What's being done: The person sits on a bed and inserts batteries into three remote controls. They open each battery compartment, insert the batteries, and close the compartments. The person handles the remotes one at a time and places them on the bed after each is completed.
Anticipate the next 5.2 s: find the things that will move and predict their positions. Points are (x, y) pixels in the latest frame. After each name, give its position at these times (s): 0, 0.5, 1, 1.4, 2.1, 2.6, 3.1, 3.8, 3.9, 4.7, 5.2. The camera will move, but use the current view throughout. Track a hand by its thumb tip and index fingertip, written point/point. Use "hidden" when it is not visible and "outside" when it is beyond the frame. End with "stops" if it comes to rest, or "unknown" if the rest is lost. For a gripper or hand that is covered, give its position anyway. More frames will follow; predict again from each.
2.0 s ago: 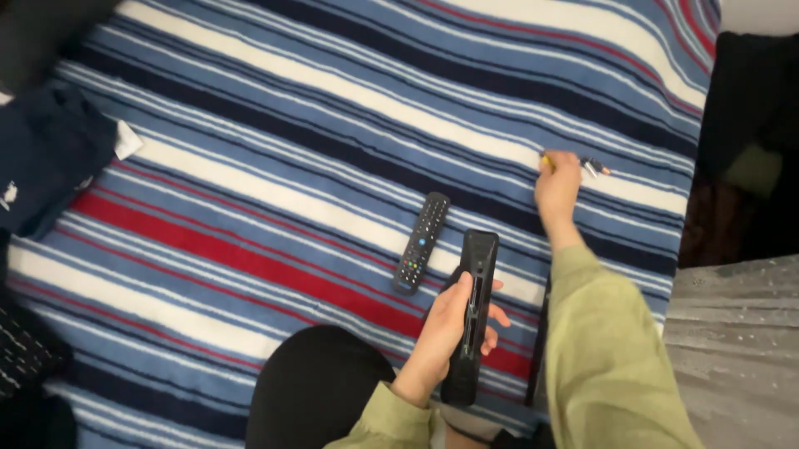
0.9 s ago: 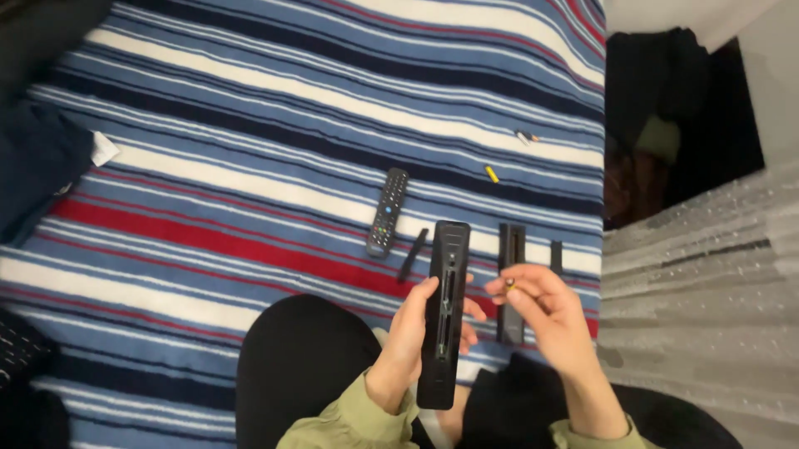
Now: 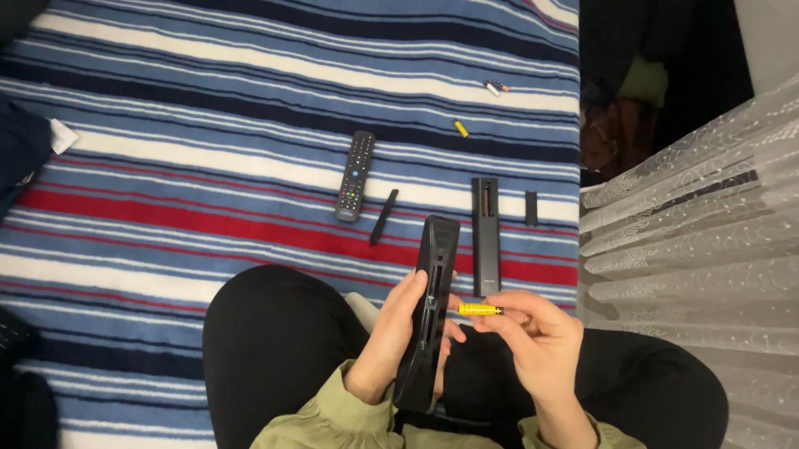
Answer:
yellow battery: (481, 309) (493, 333) (530, 374) (513, 363) (507, 353) (503, 332) (504, 300) (497, 300) (491, 304) (466, 329) (469, 332)
left hand: (424, 270)/(447, 284) (422, 270)/(444, 292) (416, 273)/(449, 279) (415, 275)/(449, 283) (417, 276)/(450, 282) (417, 277)/(450, 284) (417, 277)/(441, 290) (417, 287)/(449, 289) (419, 287)/(444, 292) (416, 277)/(467, 309) (421, 282)/(471, 316)
right hand: (486, 316)/(491, 301) (501, 341)/(500, 326) (537, 357)/(511, 344) (505, 349)/(501, 346) (505, 345)/(499, 341) (500, 317)/(505, 312) (506, 307)/(504, 280) (487, 319)/(497, 291) (485, 321)/(488, 294) (462, 341)/(455, 323) (464, 344)/(454, 329)

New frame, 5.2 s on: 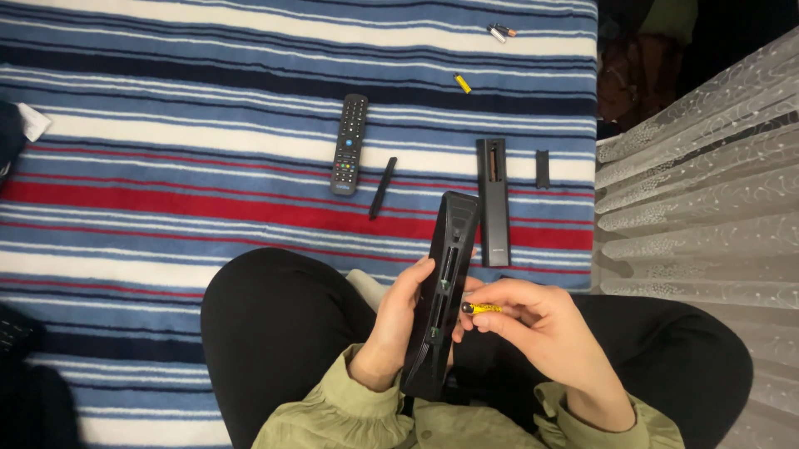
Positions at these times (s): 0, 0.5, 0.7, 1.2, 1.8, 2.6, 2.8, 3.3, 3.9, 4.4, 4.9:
black remote with rounded back: (442, 296) (450, 294) (450, 292) (449, 295) (442, 299) (424, 282) (426, 283) (416, 255) (429, 250) (433, 268) (430, 272)
yellow battery: (482, 308) (484, 310) (491, 300) (470, 269) (452, 278) (429, 259) (432, 261) (415, 227) (430, 224) (437, 245) (433, 246)
yellow battery: (462, 82) (462, 82) (462, 82) (462, 82) (462, 82) (462, 82) (462, 82) (462, 82) (460, 104) (513, 270) (485, 302)
left hand: (430, 258)/(483, 291) (439, 265)/(483, 286) (439, 265)/(470, 277) (441, 262)/(464, 280) (438, 261)/(455, 293) (415, 250)/(431, 270) (417, 249)/(420, 273) (399, 219)/(442, 236) (416, 216)/(435, 225) (419, 232)/(451, 233) (419, 240)/(455, 231)
right hand: (477, 321)/(466, 306) (482, 325)/(474, 307) (492, 314)/(484, 266) (469, 274)/(482, 272) (448, 274)/(453, 259) (440, 286)/(454, 248) (423, 290)/(433, 248) (484, 88)/(487, 67) (469, 119)/(461, 100) (515, 273)/(513, 247) (478, 305)/(480, 274)

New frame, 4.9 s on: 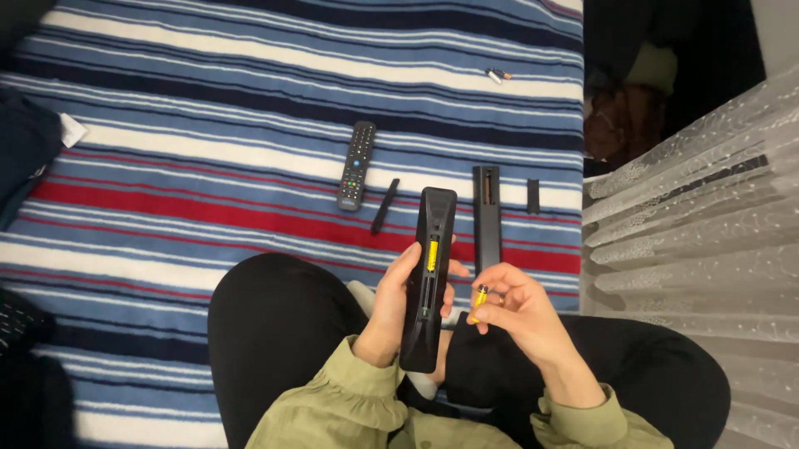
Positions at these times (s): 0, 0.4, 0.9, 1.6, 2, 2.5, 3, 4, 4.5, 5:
black remote with rounded back: (428, 279) (433, 279) (436, 278) (434, 279) (443, 287) (449, 291) (443, 284) (372, 248) (359, 234) (409, 242)
yellow battery: (432, 254) (438, 258) (441, 258) (439, 256) (450, 263) (457, 269) (448, 262) (365, 225) (350, 211) (409, 219)
yellow battery: (478, 304) (474, 305) (473, 298) (473, 299) (475, 295) (454, 306) (444, 302) (386, 263) (364, 239) (415, 254)
long black battery cover: (385, 206) (385, 206) (385, 206) (385, 206) (385, 206) (385, 206) (385, 206) (385, 206) (398, 214) (474, 238)
left hand: (419, 248)/(452, 243) (424, 249)/(452, 249) (426, 247)/(453, 262) (424, 244)/(458, 266) (436, 250)/(462, 269) (444, 257)/(465, 266) (435, 251)/(462, 266) (345, 222)/(386, 215) (322, 198)/(381, 198) (393, 213)/(427, 215)
right hand: (471, 313)/(474, 283) (463, 331)/(467, 282) (465, 334)/(466, 282) (460, 329)/(462, 285) (474, 299)/(484, 293) (449, 310)/(447, 294) (442, 307)/(441, 287) (428, 292)/(429, 265) (390, 219)/(422, 187) (476, 240)/(495, 195)

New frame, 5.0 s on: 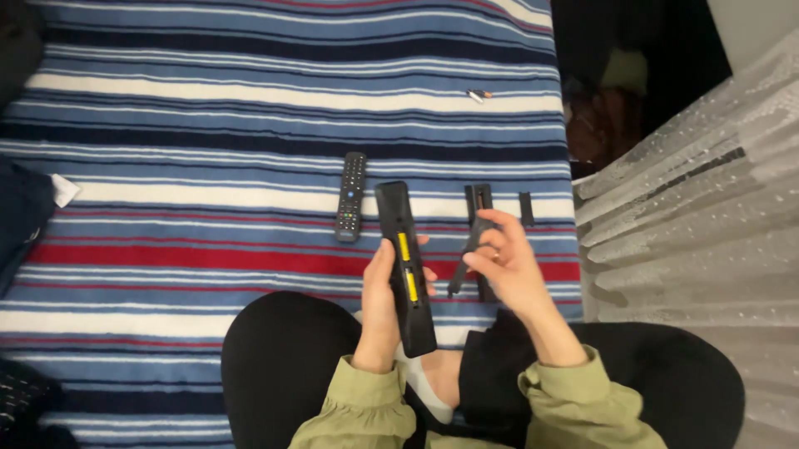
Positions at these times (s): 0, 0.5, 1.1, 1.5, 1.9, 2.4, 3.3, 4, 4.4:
black remote with rounded back: (406, 268) (440, 283) (440, 284) (457, 294) (458, 296) (456, 298) (449, 289) (484, 288) (500, 276)
yellow battery: (403, 246) (441, 272) (442, 263) (462, 272) (464, 273) hidden hidden hidden hidden
yellow battery: (411, 286) (442, 307) (437, 302) hidden hidden hidden hidden hidden hidden
long black battery cover: (468, 257) (466, 301) (487, 304) (467, 291) (465, 292) (463, 294) (454, 285) hidden hidden
left hand: (387, 242)/(421, 239) (427, 265)/(446, 253) (434, 268)/(437, 256) (450, 276)/(459, 260) (452, 279)/(463, 262) (448, 282)/(457, 263) (437, 276)/(447, 258) (483, 316)/(455, 255) (479, 337)/(476, 305)
right hand: (470, 258)/(484, 213) (461, 295)/(460, 275) (492, 301)/(497, 266) (463, 286)/(477, 247) (464, 283)/(477, 248) (459, 288)/(470, 250) (458, 285)/(464, 256) (491, 257)/(482, 253) (509, 254)/(504, 238)

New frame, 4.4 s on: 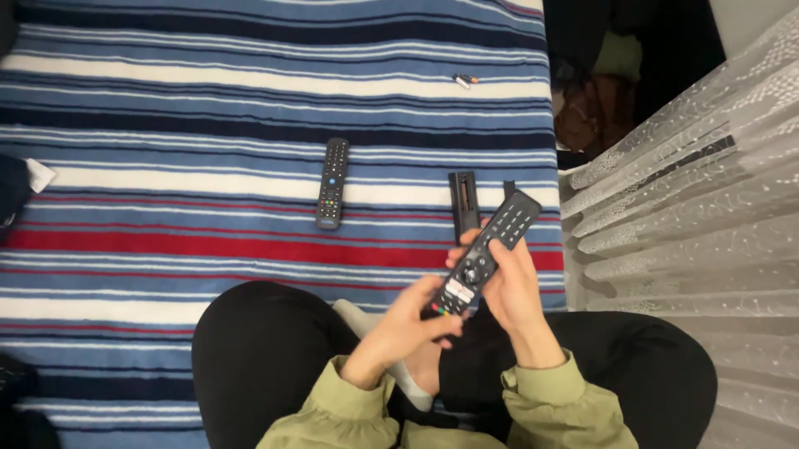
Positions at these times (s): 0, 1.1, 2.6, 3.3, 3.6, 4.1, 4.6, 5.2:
black remote with rounded back: (482, 262) (420, 226) (383, 204) stops
flat rectangular black remote: (466, 221) (466, 221) (467, 231) (509, 289) (509, 299) (514, 278) (516, 276) (504, 278)
silver and black battery: (461, 82) (461, 82) hidden (564, 250) (557, 261) (559, 257) (593, 273) (574, 271)
black and copper battery: (469, 80) (469, 80) hidden hidden hidden (578, 266) (616, 278) (592, 322)
left hand: (462, 323)/(460, 291) (431, 265)/(406, 224) (481, 270)/(458, 240) (495, 291)/(480, 266) (493, 300)/(481, 265) (488, 303)/(481, 266) (488, 304)/(482, 272) (484, 303)/(475, 267)
right hand: (493, 240)/(488, 223) (461, 221)/(451, 200) (486, 137)/(486, 135) (541, 226)/(534, 230) (524, 243)/(506, 235) (507, 278)/(512, 247) (504, 313)/(523, 261) (535, 301)/(522, 254)

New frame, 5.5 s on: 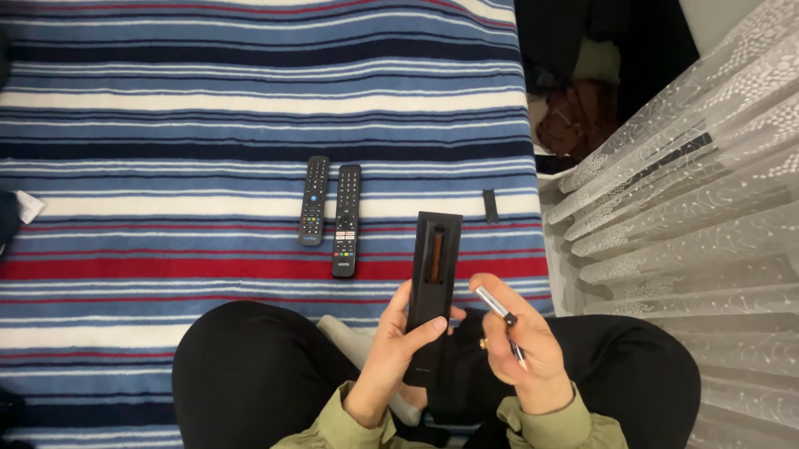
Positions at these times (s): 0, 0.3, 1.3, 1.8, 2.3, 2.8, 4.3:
flat rectangular black remote: (432, 299) (434, 300) (432, 304) (441, 308) (445, 315) (444, 309) (465, 321)
silver and black battery: (496, 306) (489, 304) (497, 275) (495, 284) (493, 305) (500, 305) (481, 309)
left hand: (445, 320)/(441, 286) (448, 323)/(443, 289) (445, 322)/(441, 288) (451, 332)/(451, 286) (450, 339)/(452, 295) (450, 333)/(458, 293) (464, 353)/(467, 302)
right hand: (517, 320)/(471, 282) (512, 307)/(454, 296) (522, 276)/(468, 276) (520, 285)/(466, 276) (487, 325)/(499, 284) (494, 326)/(509, 287) (486, 311)/(495, 306)

